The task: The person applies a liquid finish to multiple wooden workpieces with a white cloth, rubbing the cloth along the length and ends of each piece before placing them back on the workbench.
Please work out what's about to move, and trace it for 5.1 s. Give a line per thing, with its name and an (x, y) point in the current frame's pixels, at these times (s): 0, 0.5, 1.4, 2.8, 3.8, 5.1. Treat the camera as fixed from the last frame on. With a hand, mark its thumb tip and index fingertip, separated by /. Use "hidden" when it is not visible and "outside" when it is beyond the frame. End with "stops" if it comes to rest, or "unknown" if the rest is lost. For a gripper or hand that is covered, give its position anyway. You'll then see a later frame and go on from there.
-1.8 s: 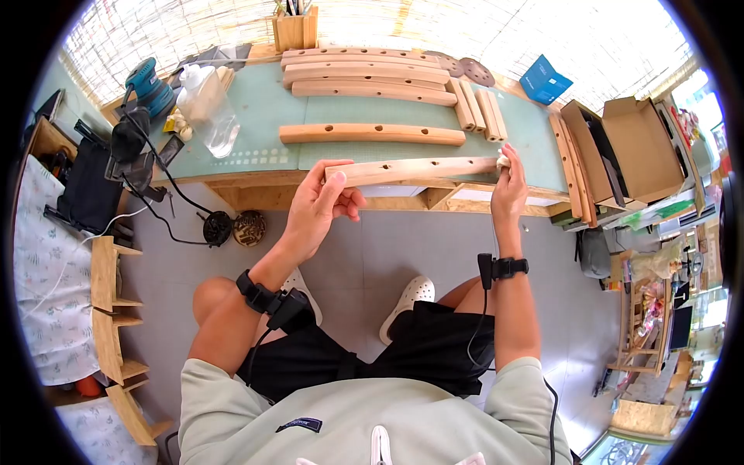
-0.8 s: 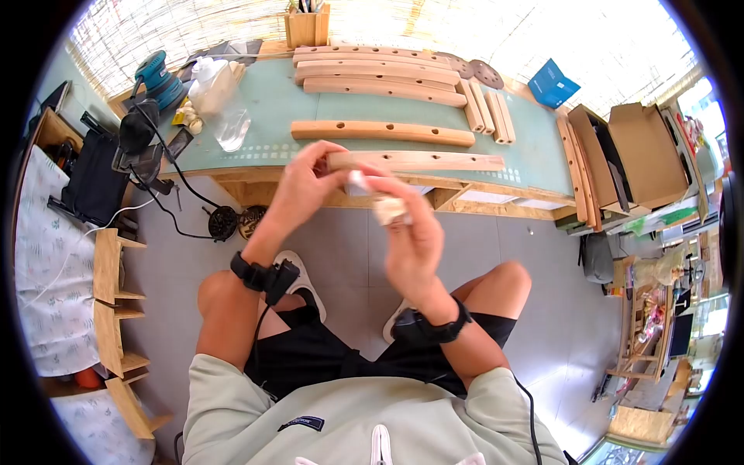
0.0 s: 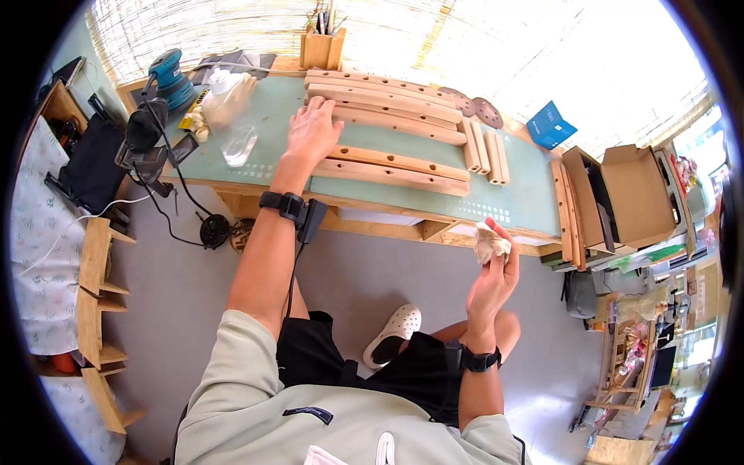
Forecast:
stained white cloth: (489, 243) (519, 258) (428, 220) (374, 216) (449, 213) (367, 220)
curved wooden bar with holes: (393, 122) (438, 140) (447, 217) (432, 210) (432, 219) (431, 217)
left hand: (338, 118)/(334, 99) (356, 148)/(352, 128) (390, 242)/(386, 224) (364, 228)/(373, 211) (387, 235)/(394, 213) (370, 232)/(379, 213)
right hand: (500, 242)/(497, 223) (530, 259)/(531, 242) (407, 235)/(403, 212) (357, 241)/(343, 220) (431, 225)/(423, 203) (348, 251)/(331, 225)

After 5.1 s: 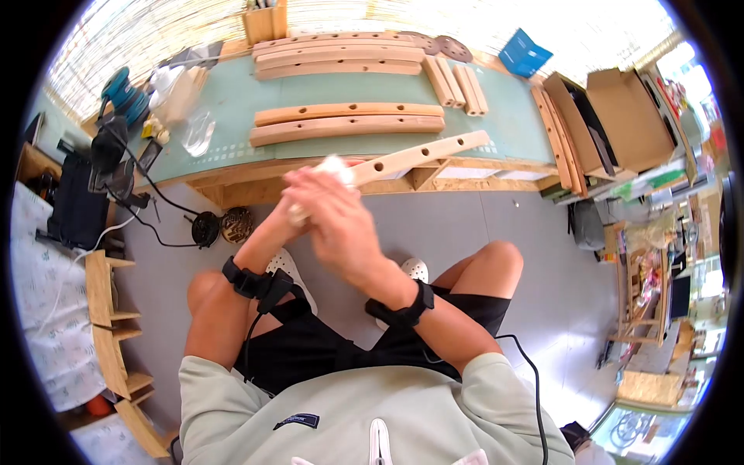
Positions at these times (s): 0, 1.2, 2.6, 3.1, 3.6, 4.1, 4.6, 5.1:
stained white cloth: (331, 172) (277, 208) (431, 168) (451, 164) (527, 142) (442, 136) (354, 177) (515, 139)
curved wooden bar with holes: (407, 158) (387, 151) (348, 114) (340, 115) stops
curved wooden bar with holes: (339, 55) (339, 55) (339, 55) (352, 56) (406, 142) (400, 150) (421, 163) (409, 149)
left hand: (344, 186)/(351, 165) (340, 186)/(339, 160) (315, 113)/(309, 82) (286, 72)/(284, 49) (353, 163)/(342, 145) (349, 176)/(340, 161) (367, 186)/(362, 162) (350, 148)/(346, 146)
right hand: (319, 209)/(293, 184) (285, 218)/(253, 192) (447, 151)/(428, 140) (469, 148)/(451, 135) (527, 147)/(530, 129) (430, 147)/(419, 128) (378, 166)/(358, 142) (518, 138)/(514, 120)

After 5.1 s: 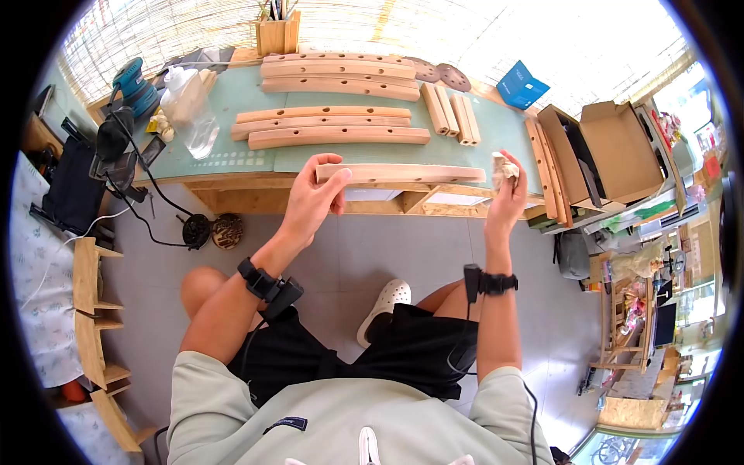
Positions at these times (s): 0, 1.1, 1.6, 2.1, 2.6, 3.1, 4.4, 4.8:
stained white cloth: (503, 170) (435, 180) (461, 160) (310, 225) (476, 155) (317, 195) (369, 201) (474, 194)
curved wooden bar with holes: (401, 173) (399, 174) (398, 174) (402, 173) (399, 173) (400, 178) (372, 154) (354, 146)
left hand: (346, 168)/(342, 165) (344, 180)/(345, 173) (356, 193)/(360, 179) (356, 196)/(360, 180) (351, 185)/(360, 175) (355, 204)/(356, 186) (313, 165)/(303, 151) (297, 126)/(287, 112)
right hand: (506, 168)/(504, 152) (451, 178)/(443, 155) (449, 167)/(442, 149) (308, 232)/(292, 204) (482, 157)/(477, 142) (303, 228)/(283, 205) (376, 197)/(358, 176) (489, 189)/(483, 174)

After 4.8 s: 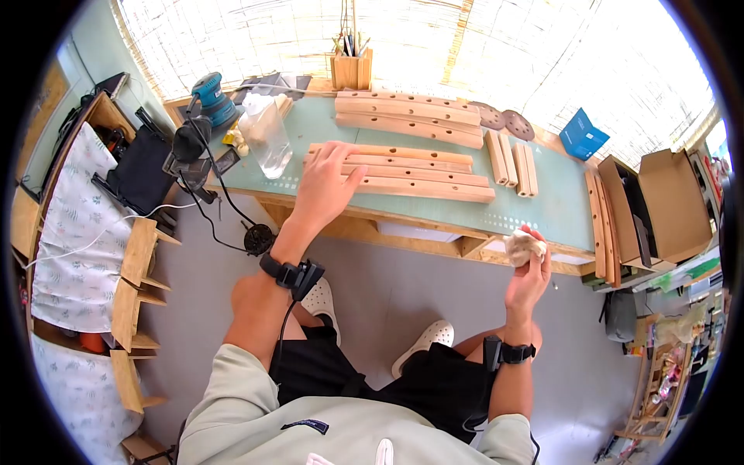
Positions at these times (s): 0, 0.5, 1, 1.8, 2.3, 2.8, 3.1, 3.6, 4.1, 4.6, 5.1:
stained white cloth: (523, 248) (531, 249) (529, 248) (550, 216) (462, 229) (514, 237) (532, 220) (376, 242) (552, 214) (434, 230) (549, 228)
curved wooden bar with holes: (408, 108) (421, 111) (418, 111) (466, 223) (457, 229) stops
left hand: (362, 165)/(355, 150) (368, 122)/(358, 99) (356, 119)/(355, 99) (413, 237)/(409, 219) (412, 241)/(411, 227) (416, 239)/(417, 221) (417, 239)/(421, 224) (404, 234)/(411, 225) (414, 236)/(419, 224) (413, 247)/(418, 228) (408, 231)/(418, 230)
right hand: (537, 243)/(534, 228) (547, 244)/(542, 229) (546, 242)/(540, 228) (559, 218)/(559, 203) (451, 241)/(440, 216) (526, 237)/(525, 217) (537, 221)/(532, 207) (375, 250)/(364, 235) (559, 217)/(556, 201) (419, 245)/(406, 226) (555, 225)/(554, 209)

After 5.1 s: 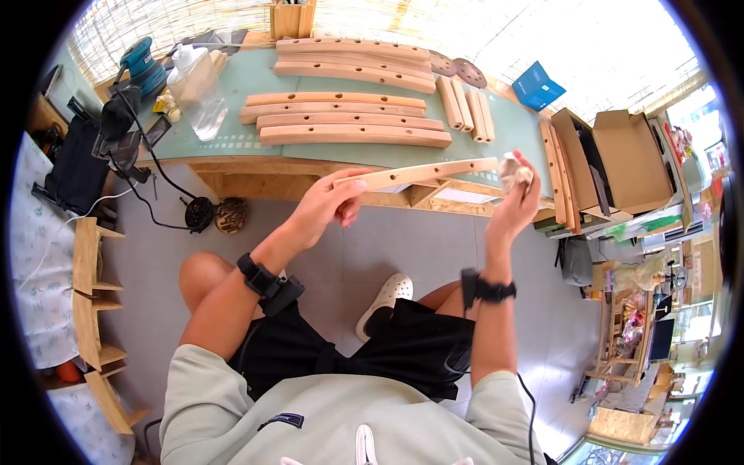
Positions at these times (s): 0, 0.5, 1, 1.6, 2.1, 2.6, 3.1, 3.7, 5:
stained white cloth: (514, 172) (448, 167) (397, 213) (430, 187) (421, 191) (466, 197) (490, 207) (489, 150) (503, 150)
curved wooden bar with holes: (416, 173) (416, 174) (402, 157) (372, 148) (371, 130) stops
wooden bar with many large holes: (353, 45) (353, 45) (353, 45) (353, 45) (365, 47) (412, 79) (405, 149) (412, 167) (409, 160)
left hand: (364, 180)/(374, 178) (376, 193)/(383, 174) (349, 165)/(353, 163) (309, 145)/(313, 180) (310, 45)/(305, 42) (352, 103)/(346, 80) (355, 160)/(348, 145) (361, 193)/(354, 173) (358, 177)/(360, 163)
right hand: (521, 170)/(518, 153) (432, 176)/(422, 157) (406, 207)/(388, 188) (449, 172)/(435, 158) (438, 174)/(422, 164) (488, 190)/(481, 175) (508, 199)/(501, 183) (488, 153)/(483, 140) (507, 149)/(504, 135)

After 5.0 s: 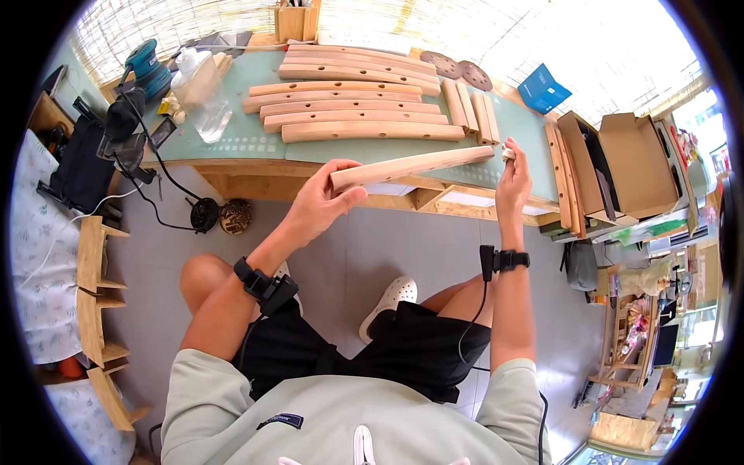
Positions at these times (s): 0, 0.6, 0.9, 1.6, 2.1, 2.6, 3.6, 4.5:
stained white cloth: (508, 153) (335, 185) (460, 182) (463, 157) (331, 208) (397, 191) (342, 183) (489, 159)
left hand: (361, 181)/(363, 167) (343, 179)/(353, 170) (355, 172)/(359, 162) (364, 189)/(367, 171) (356, 203)/(360, 182) (363, 185)/(364, 170) (348, 195)/(356, 178) (361, 189)/(367, 171)
right hand: (511, 152)/(509, 139) (326, 209)/(312, 188) (484, 175)/(475, 152) (455, 163)/(449, 147) (348, 197)/(328, 174) (427, 189)/(410, 171) (333, 211)/(319, 184) (495, 161)/(489, 144)

